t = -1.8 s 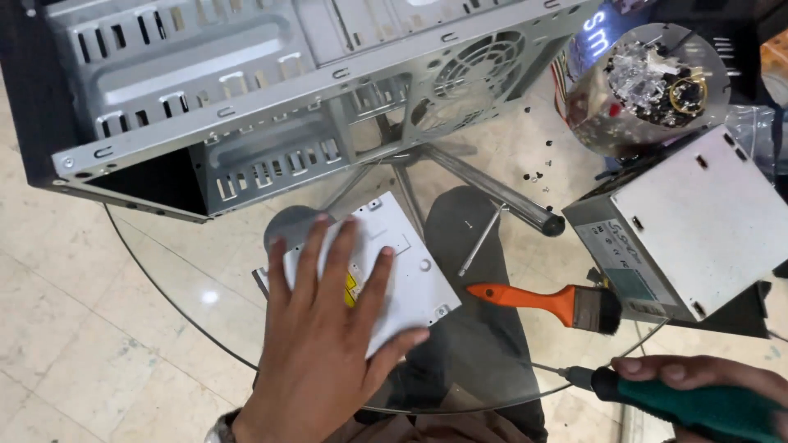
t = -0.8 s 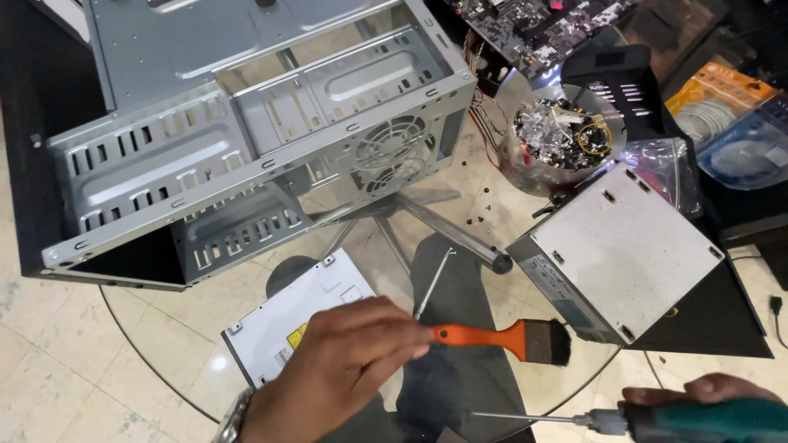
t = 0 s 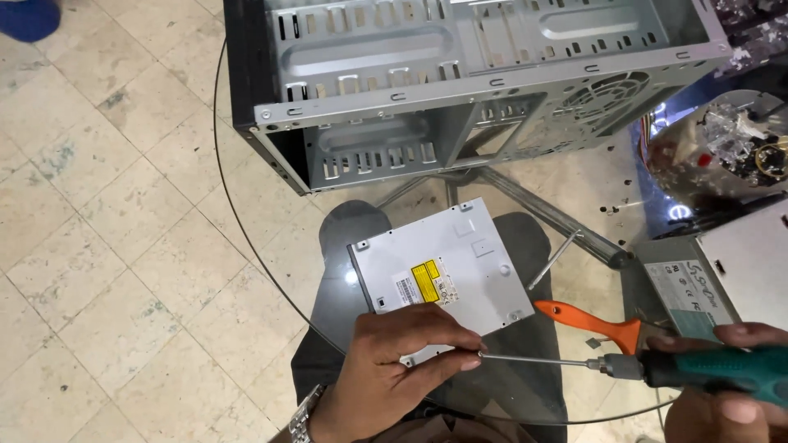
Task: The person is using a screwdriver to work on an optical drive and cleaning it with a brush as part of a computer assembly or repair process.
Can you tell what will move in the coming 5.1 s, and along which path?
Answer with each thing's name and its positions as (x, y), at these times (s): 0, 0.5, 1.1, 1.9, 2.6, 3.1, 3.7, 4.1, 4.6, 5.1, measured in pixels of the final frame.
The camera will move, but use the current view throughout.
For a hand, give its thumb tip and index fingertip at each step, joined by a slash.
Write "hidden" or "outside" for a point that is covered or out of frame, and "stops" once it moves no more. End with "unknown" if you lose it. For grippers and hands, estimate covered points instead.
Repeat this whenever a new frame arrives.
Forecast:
silver optical drive with yellow label: (441, 281) (441, 281) (440, 282) (442, 335) (442, 333) (445, 334) (443, 337) (444, 337) (438, 332) (442, 338)
green-handled screwdriver: (683, 369) (684, 395) (726, 364) (625, 267) (653, 320) (626, 307) (626, 309) (675, 320) (605, 307) (595, 255)
small screw: (479, 354) (490, 359) (519, 337) (491, 268) (509, 290) (503, 278) (502, 280) (524, 295) (495, 272) (478, 264)
left hand: (480, 359)/(480, 343) (490, 363)/(490, 346) (495, 353)/(452, 223) (459, 351)/(462, 277) (449, 321)/(462, 273) (451, 331)/(462, 278) (446, 328)/(459, 279) (449, 332)/(460, 279) (453, 382)/(455, 272) (457, 415)/(455, 278)
right hand: (719, 374)/(723, 345) (711, 377)/(653, 353) (778, 381)/(737, 349) (631, 256)/(622, 260) (680, 338)/(683, 283) (648, 346)/(657, 253) (673, 350)/(659, 269) (730, 344)/(715, 322) (668, 341)/(627, 285) (612, 277)/(645, 213)

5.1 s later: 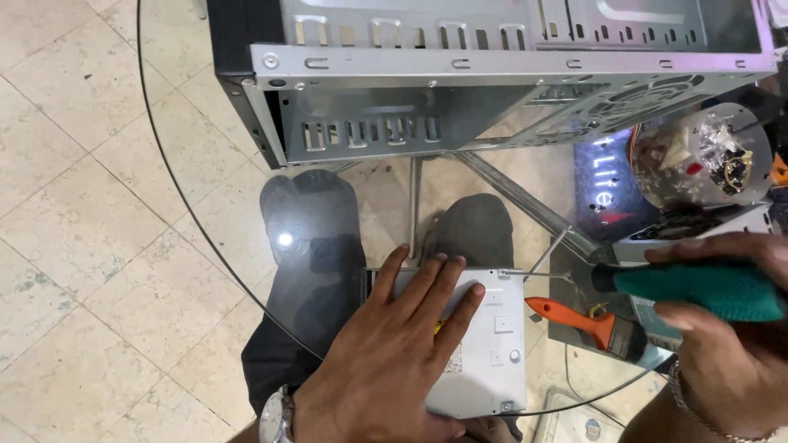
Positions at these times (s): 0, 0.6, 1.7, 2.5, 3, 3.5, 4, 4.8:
silver optical drive with yellow label: (445, 343) (443, 343) (450, 347) (453, 345) (452, 342) (450, 326) (439, 285) (453, 275)
green-handled screwdriver: (659, 283) (655, 284) (648, 306) (657, 307) (676, 313) (673, 312) (657, 364) (617, 408)
left hand: (479, 440)/(478, 287) (482, 436)/(478, 288) outside/(488, 292) (485, 439)/(491, 289) (455, 432)/(499, 297) (569, 421)/(503, 284) (432, 367)/(510, 320) (474, 369)/(478, 340)
right hand: (679, 310)/(725, 246) (656, 312)/(728, 266) (683, 335)/(762, 293) (647, 340)/(737, 267) (721, 349)/(706, 274) (671, 349)/(744, 279) (683, 394)/(724, 329) (677, 433)/(634, 371)

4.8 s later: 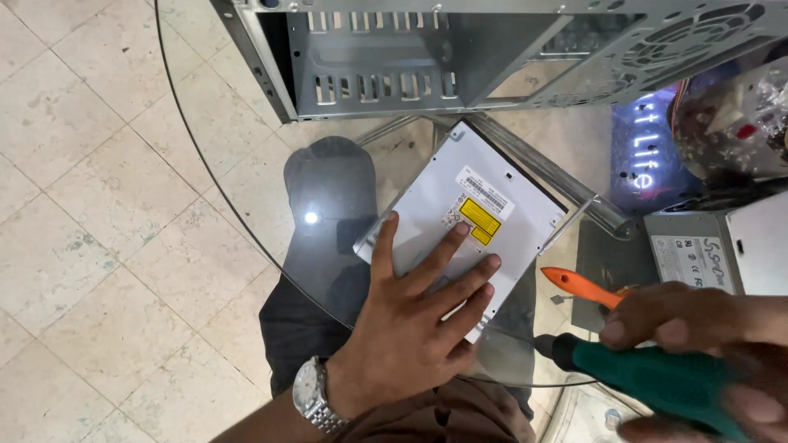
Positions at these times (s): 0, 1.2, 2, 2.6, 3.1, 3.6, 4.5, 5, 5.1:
silver optical drive with yellow label: (462, 231) (486, 247) (500, 254) (549, 299) (593, 321) (590, 322) (519, 256) (520, 261) (523, 267)
green-handled screwdriver: (628, 369) (599, 413) outside (622, 433) outside outside outside outside outside
left hand: (479, 327)/(484, 296) (465, 339)/(463, 347) (476, 342)/(483, 342) (543, 416)/(530, 346) outside/(574, 376) (576, 442)/(569, 383) (497, 337)/(515, 311) (488, 335)/(519, 321) (496, 348)/(524, 310)
right hand: (694, 397)/(650, 331) outside/(669, 414) outside/(637, 402) outside/(637, 384) outside outside outside outside outside

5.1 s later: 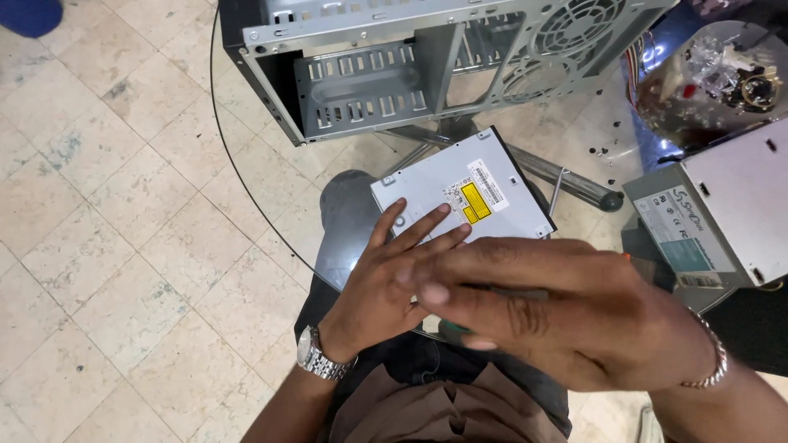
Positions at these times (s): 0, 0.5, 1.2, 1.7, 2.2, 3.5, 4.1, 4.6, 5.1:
green-handled screwdriver: (452, 326) (453, 293) (471, 270) (483, 271) (444, 278) (491, 270) (448, 293) (450, 305) (472, 281)
right hand: (458, 346)/(433, 285) (450, 331)/(438, 270) (439, 307)/(470, 238) (435, 292)/(474, 221) (444, 323)/(419, 286) (466, 313)/(499, 250) (444, 321)/(410, 277) (479, 352)/(436, 263) (477, 319)/(489, 239)

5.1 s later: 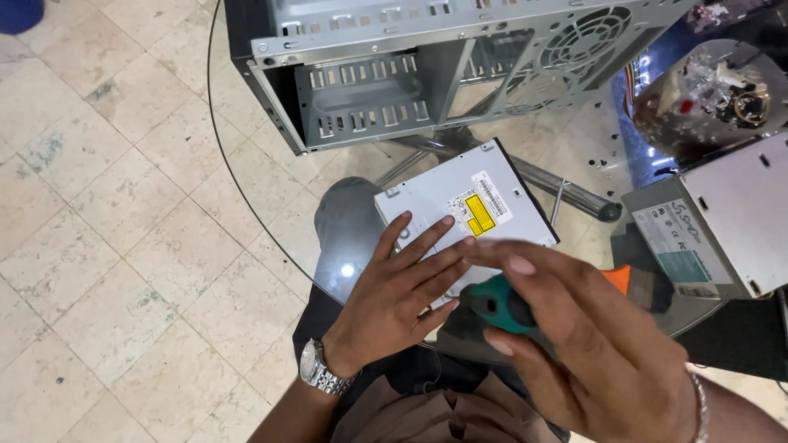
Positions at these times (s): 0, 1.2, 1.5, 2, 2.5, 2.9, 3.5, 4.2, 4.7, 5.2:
green-handled screwdriver: (495, 303) (476, 329) (469, 313) (479, 306) (486, 316) (473, 300) (480, 285) (481, 299) (462, 292) (471, 301)
right hand: (499, 340)/(514, 261) (524, 350)/(502, 292) (474, 344)/(455, 298) (483, 357)/(442, 316) (469, 334)/(475, 263) (470, 341)/(459, 290) (470, 317)/(465, 238) (456, 334)/(478, 256) (465, 327)/(457, 254) (452, 326)/(466, 272)

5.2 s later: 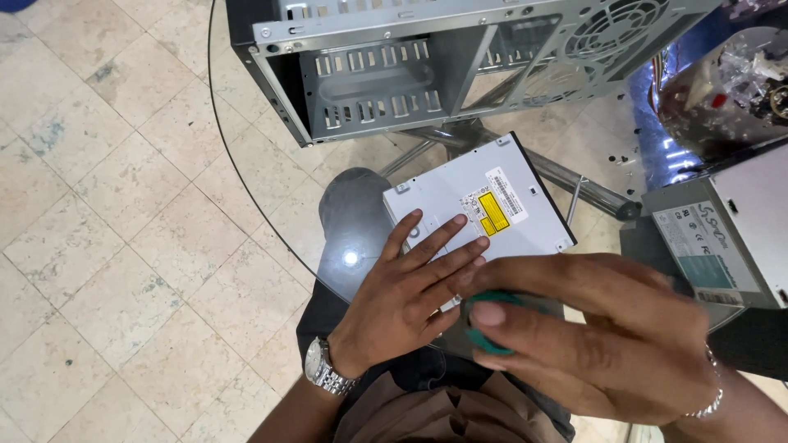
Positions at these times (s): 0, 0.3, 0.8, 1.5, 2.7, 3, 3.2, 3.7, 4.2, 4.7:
silver optical drive with yellow label: (479, 223) (479, 224) (480, 222) (478, 221) (480, 222) (479, 220) (459, 226) (440, 228) stops
green-handled screwdriver: (492, 320) (489, 282) (500, 299) (496, 287) (522, 308) (609, 296) (714, 276) (695, 307) (752, 316) (703, 309)
left hand: (471, 296)/(490, 257) (475, 300)/(479, 268) (474, 298)/(489, 261) (478, 299)/(469, 283) (482, 303)/(478, 275) (480, 299)/(496, 261) (450, 300)/(472, 263) (497, 291)/(500, 257) (568, 185)/(565, 201) (590, 180)/(577, 179)
right hand: (469, 344)/(488, 291) (487, 319)/(501, 236) (502, 337)/(506, 261) (493, 327)/(481, 252) (497, 330)/(521, 258) (602, 331)/(648, 245) outside/(769, 282) (756, 321)/(740, 275) (772, 348)/outside (731, 302)/(699, 294)

